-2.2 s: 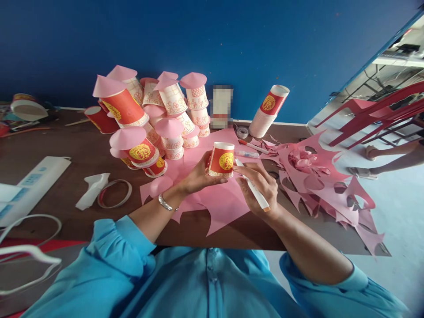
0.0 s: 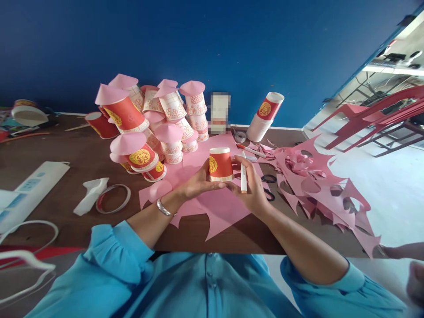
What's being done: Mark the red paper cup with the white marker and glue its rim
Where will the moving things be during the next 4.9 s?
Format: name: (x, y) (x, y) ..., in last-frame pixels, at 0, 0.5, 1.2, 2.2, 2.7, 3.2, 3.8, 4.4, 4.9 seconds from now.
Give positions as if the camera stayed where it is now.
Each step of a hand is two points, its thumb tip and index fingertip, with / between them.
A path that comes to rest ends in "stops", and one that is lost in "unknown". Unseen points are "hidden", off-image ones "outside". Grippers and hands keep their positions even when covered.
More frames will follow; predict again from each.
white marker-like tool with orange end: (244, 177) (241, 179) (256, 191) (249, 193) (250, 193) (248, 192) (248, 191) (253, 188) (253, 188)
left hand: (229, 186)/(232, 159) (227, 180)/(227, 161) (219, 171)/(223, 161) (231, 184)/(228, 167) (231, 181)/(231, 166) (232, 184)/(229, 167) (229, 183)/(226, 167) (226, 181)/(228, 164) (226, 181)/(228, 164)
right hand: (220, 183)/(232, 158) (218, 185)/(231, 158) (239, 182)/(240, 177) (236, 184)/(232, 179) (237, 185)/(234, 179) (235, 183)/(232, 177) (237, 182)/(231, 177) (240, 179)/(236, 174) (241, 178)/(237, 176)

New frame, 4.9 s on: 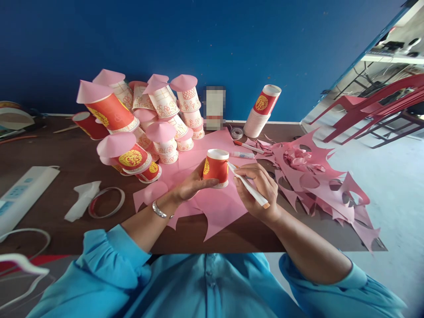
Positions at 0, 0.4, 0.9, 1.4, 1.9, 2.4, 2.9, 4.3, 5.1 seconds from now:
white marker-like tool with orange end: (250, 187) (250, 191) (241, 199) (242, 197) (239, 198) (242, 197) (246, 194) (239, 197) (246, 193)
right hand: (237, 177)/(233, 175) (235, 180)/(231, 180) (230, 187)/(224, 185) (230, 184)/(225, 182) (229, 187)/(223, 186) (231, 185)/(224, 184) (234, 183)/(227, 180) (228, 186)/(223, 184) (234, 181)/(228, 179)

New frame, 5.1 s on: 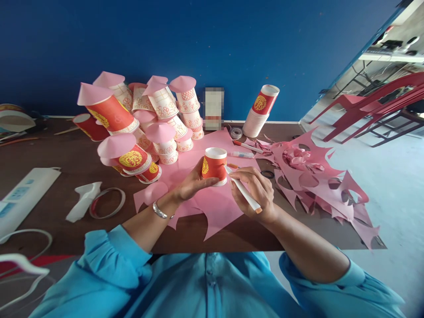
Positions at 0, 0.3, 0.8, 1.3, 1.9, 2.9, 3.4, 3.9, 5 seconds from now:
white marker-like tool with orange end: (244, 192) (245, 192) (245, 194) (244, 192) (244, 195) (248, 173) (244, 170) (238, 173) (249, 191)
left hand: (219, 178)/(223, 161) (218, 178)/(222, 161) (222, 180)/(223, 166) (222, 182)/(221, 165) (221, 179)/(221, 159) (214, 170)/(220, 153) (210, 164)/(216, 146) unknown
right hand: (233, 180)/(227, 178) (234, 180)/(227, 177) (232, 184)/(226, 179) (233, 182)/(226, 178) (232, 185)/(225, 182) (230, 173)/(232, 159) (224, 173)/(230, 158) (220, 178)/(226, 159) (235, 186)/(230, 171)

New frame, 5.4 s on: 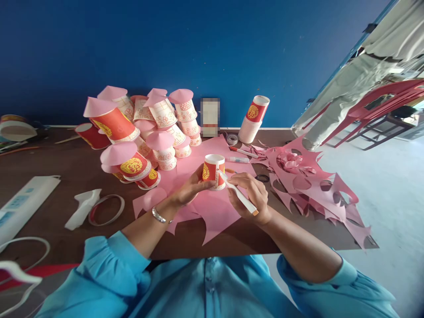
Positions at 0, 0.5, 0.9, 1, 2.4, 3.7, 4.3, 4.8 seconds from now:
white marker-like tool with orange end: (240, 195) (233, 198) (232, 197) (232, 197) (239, 192) (241, 196) (233, 199) (232, 196)
right hand: (229, 187)/(225, 184) (223, 190)/(217, 187) (222, 189)/(217, 184) (221, 190)/(217, 184) (230, 184)/(225, 179) (231, 186)/(225, 185) (226, 190)/(218, 187) (224, 188)/(218, 183)

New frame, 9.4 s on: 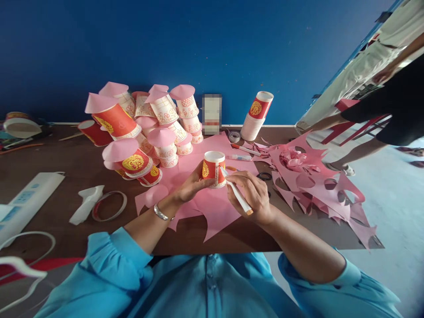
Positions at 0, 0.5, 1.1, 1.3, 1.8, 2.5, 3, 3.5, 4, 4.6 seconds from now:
left hand: (215, 179)/(219, 163) (214, 179)/(219, 163) (214, 180)/(220, 163) (214, 179)/(220, 164) (217, 181)/(221, 165) (216, 182)/(221, 165) (218, 180)/(223, 164) (217, 180)/(222, 163) (215, 178)/(221, 163) (209, 172)/(216, 163)

